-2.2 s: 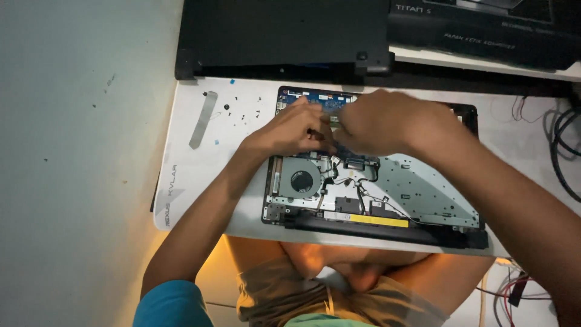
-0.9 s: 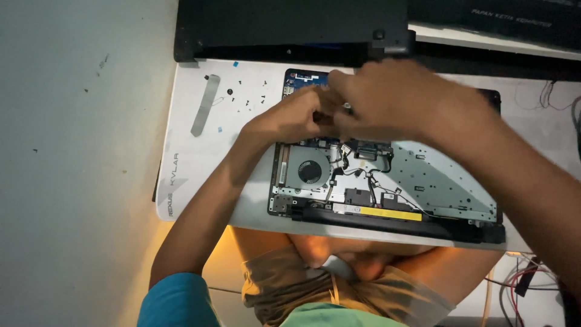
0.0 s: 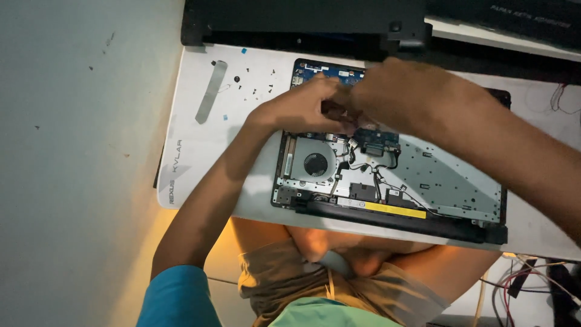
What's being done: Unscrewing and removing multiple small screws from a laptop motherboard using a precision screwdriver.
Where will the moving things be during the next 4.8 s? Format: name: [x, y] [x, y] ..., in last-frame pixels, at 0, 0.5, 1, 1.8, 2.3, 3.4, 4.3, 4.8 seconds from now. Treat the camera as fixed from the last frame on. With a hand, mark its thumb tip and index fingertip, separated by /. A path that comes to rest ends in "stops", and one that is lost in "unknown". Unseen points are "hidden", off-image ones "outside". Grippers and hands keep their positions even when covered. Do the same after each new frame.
blue precision screwdriver: hidden [363, 114] [367, 109] [369, 100] [364, 112] [362, 112] [368, 110] [372, 105]
left hand: [348, 133]/[347, 120] [353, 127]/[348, 124] [342, 114]/[339, 112] [338, 115]/[341, 117] [339, 119]/[344, 118] [336, 105]/[334, 106] [345, 114]/[340, 113] [330, 103]/[337, 94]
right hand: [374, 122]/[372, 121] [357, 93]/[382, 89] [368, 121]/[361, 103] [367, 107]/[368, 89] [376, 124]/[356, 90] [357, 98]/[376, 85] [358, 123]/[359, 97] [376, 113]/[357, 90]

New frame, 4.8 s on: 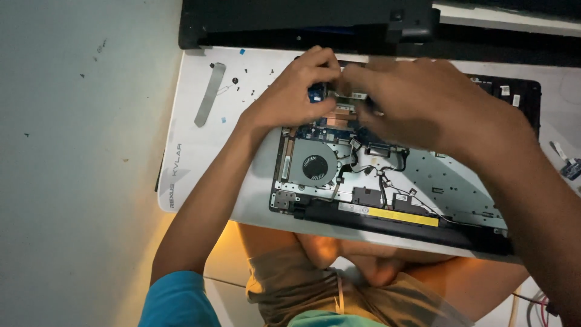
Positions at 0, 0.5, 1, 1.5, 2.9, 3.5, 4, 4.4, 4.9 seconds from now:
blue precision screwdriver: [370, 104] [379, 97] [407, 67] [434, 60] [459, 67] [453, 72] [413, 74] [417, 71] [418, 64]
left hand: [328, 102]/[335, 93] [331, 101]/[332, 104] [351, 108]/[357, 104] [353, 97]/[358, 99] [382, 121]/[375, 106] [382, 121]/[384, 105] [381, 123]/[374, 113] [393, 127]/[378, 103] [389, 119]/[378, 109]
right hand: [374, 112]/[354, 88] [373, 108]/[373, 83] [411, 65]/[406, 50] [426, 51]/[427, 37] [448, 64]/[443, 38] [448, 71]/[445, 45] [442, 84]/[429, 74] [435, 87]/[412, 44] [409, 47]/[439, 47]

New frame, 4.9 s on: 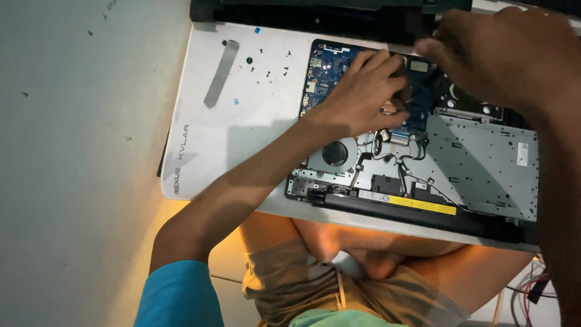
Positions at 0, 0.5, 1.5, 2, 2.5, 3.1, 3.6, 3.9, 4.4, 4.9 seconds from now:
blue precision screwdriver: [438, 62] [446, 63] [400, 55] [395, 57] [390, 61] [389, 62] [385, 60] [383, 58] [354, 68] [354, 67]
left hand: [404, 116]/[394, 105] [407, 112]/[395, 100] [335, 94]/[335, 90] [334, 92]/[334, 88] [336, 92]/[335, 89] [338, 87]/[337, 85] [338, 85]/[341, 83] [339, 85]/[338, 84] [330, 86]/[331, 78] [340, 98]/[333, 84]
right hand: [432, 44]/[459, 46] [460, 71]/[459, 39] [393, 66]/[393, 50] [390, 64]/[393, 47] [390, 67]/[388, 49] [390, 69]/[391, 48] [391, 64]/[388, 48] [387, 67]/[387, 44] [351, 63]/[391, 64] [365, 57]/[381, 64]

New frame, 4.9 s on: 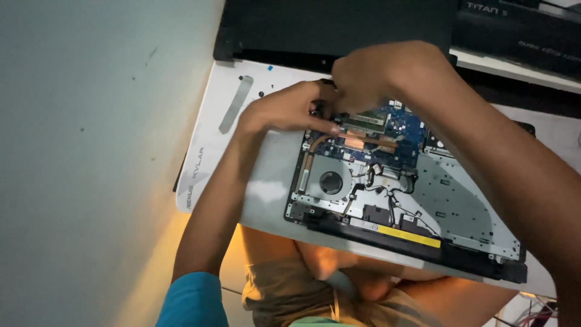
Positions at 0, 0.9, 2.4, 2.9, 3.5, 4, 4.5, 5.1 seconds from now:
blue precision screwdriver: [344, 110] [343, 110] hidden hidden [356, 100] [345, 103] [349, 95] [351, 100]
left hand: [332, 135]/[327, 122] [334, 139]/[335, 130] [339, 132]/[338, 124] [339, 130]/[331, 124] [338, 126]/[328, 123] [324, 120]/[328, 113] [337, 124]/[330, 118] [323, 125]/[333, 102]
right hand: [351, 105]/[366, 109] [351, 118]/[364, 120] [345, 113]/[359, 117] [317, 102]/[354, 103] [361, 110]/[353, 105] [344, 108]/[354, 108] [341, 103]/[354, 103] [344, 114]/[334, 112]

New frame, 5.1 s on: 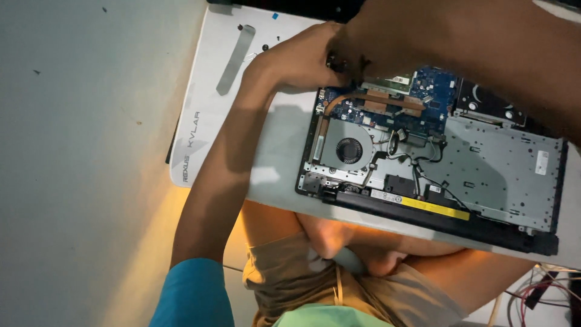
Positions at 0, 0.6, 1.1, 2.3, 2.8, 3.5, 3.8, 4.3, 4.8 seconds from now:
left hand: [342, 84]/[354, 56] [343, 82]/[354, 61] [340, 81]/[358, 52] [351, 79]/[356, 75] [347, 81]/[358, 75] [353, 85]/[353, 71] [346, 86]/[352, 70] [357, 92]/[340, 82] [350, 78]/[353, 77]
right hand: [367, 71]/[354, 69] [384, 76]/[373, 76] [374, 75]/[375, 63] [378, 68]/[399, 70] [375, 72]/[386, 72] [383, 73]/[396, 77] [364, 82]/[393, 71] [377, 58]/[393, 56] [385, 59]/[393, 62]

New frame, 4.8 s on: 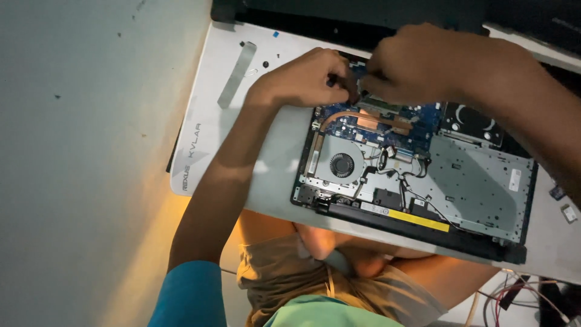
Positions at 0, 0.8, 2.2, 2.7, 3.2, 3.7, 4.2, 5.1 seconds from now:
blue precision screwdriver: [367, 85] [375, 80] [383, 59] [381, 68] [376, 64] [384, 62] [391, 60] [387, 66]
left hand: [346, 98]/[349, 97] [355, 102]/[361, 93] [368, 99]/[371, 85] [353, 77]/[350, 73] [348, 85]/[349, 85] [348, 94]/[346, 81] [350, 94]/[348, 91] [347, 88]/[342, 85]
right hand: [380, 85]/[387, 86] [367, 92]/[384, 88] [377, 64]/[382, 56] [388, 89]/[377, 62] [372, 83]/[362, 47] [371, 84]/[381, 42] [385, 67]/[390, 41] [390, 83]/[385, 56]

